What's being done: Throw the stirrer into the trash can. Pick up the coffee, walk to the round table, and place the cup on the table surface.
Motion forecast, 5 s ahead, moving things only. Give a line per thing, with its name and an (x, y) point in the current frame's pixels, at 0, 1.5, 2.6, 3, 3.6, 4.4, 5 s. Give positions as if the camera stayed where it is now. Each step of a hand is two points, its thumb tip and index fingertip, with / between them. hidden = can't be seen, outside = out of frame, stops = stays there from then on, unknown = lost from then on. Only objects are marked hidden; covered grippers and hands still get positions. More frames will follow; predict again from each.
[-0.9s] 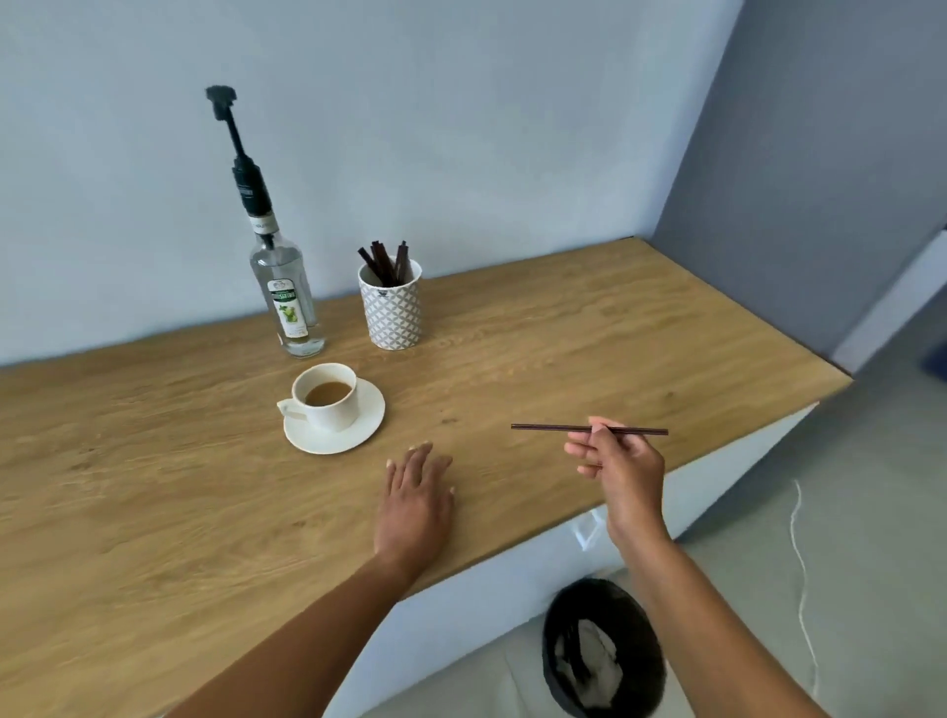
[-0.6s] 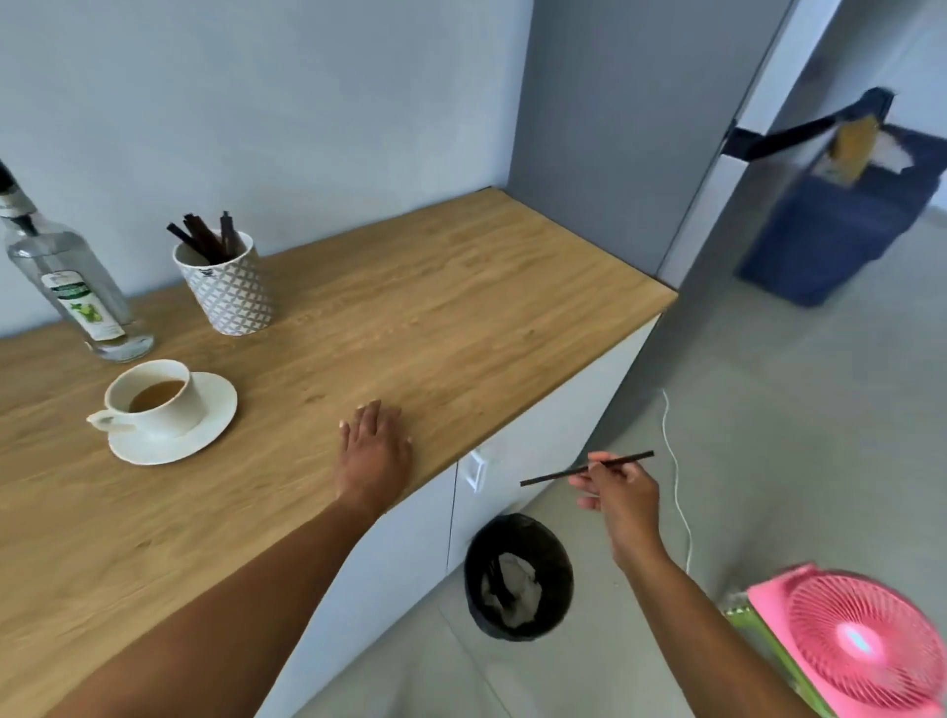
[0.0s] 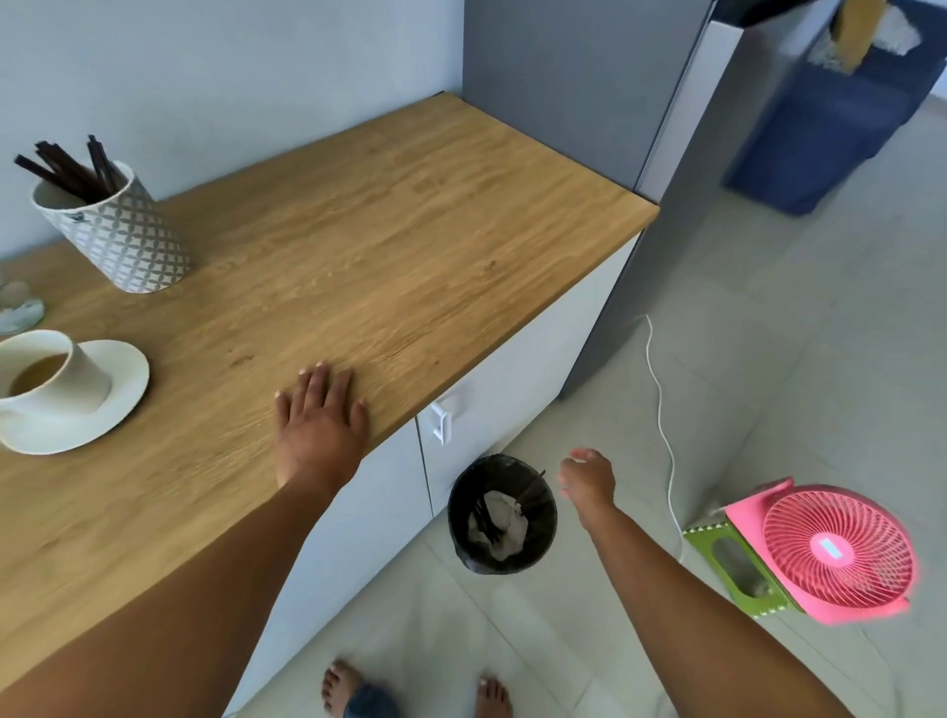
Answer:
white coffee cup: (41, 380) (41, 380) (65, 378) (61, 378) (32, 395) outside outside
white saucer: (68, 400) (68, 400) (95, 401) (93, 401) (67, 417) outside outside
left hand: (355, 399)/(341, 371) outside (10, 431)/outside (16, 432)/(8, 426) outside outside outside
right hand: (570, 468)/(568, 455) (154, 376)/(158, 370) (136, 350)/(150, 342) (140, 357)/(138, 347) (114, 370)/(102, 362) outside outside

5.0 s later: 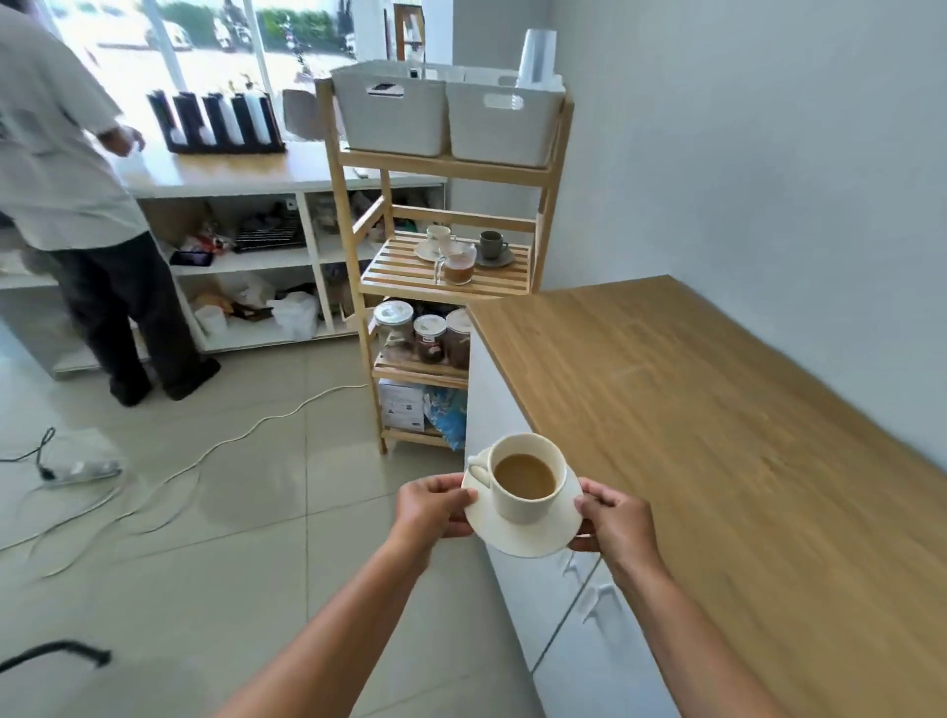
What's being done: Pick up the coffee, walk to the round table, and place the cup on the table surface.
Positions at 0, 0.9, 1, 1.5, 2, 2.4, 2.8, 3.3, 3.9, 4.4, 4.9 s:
white coffee cup: (524, 478) (128, 452) (93, 448) outside outside outside outside outside outside outside outside
white saucer: (522, 506) (145, 478) (111, 474) outside outside outside outside outside outside outside outside
left hand: (471, 495)/(474, 485) (80, 501)/(77, 491) (45, 501)/(41, 491) outside outside outside outside outside outside outside outside
right hand: (579, 503)/(572, 485) (207, 444)/(195, 435) (172, 438)/(159, 431) (19, 415)/outside outside outside outside outside outside outside outside

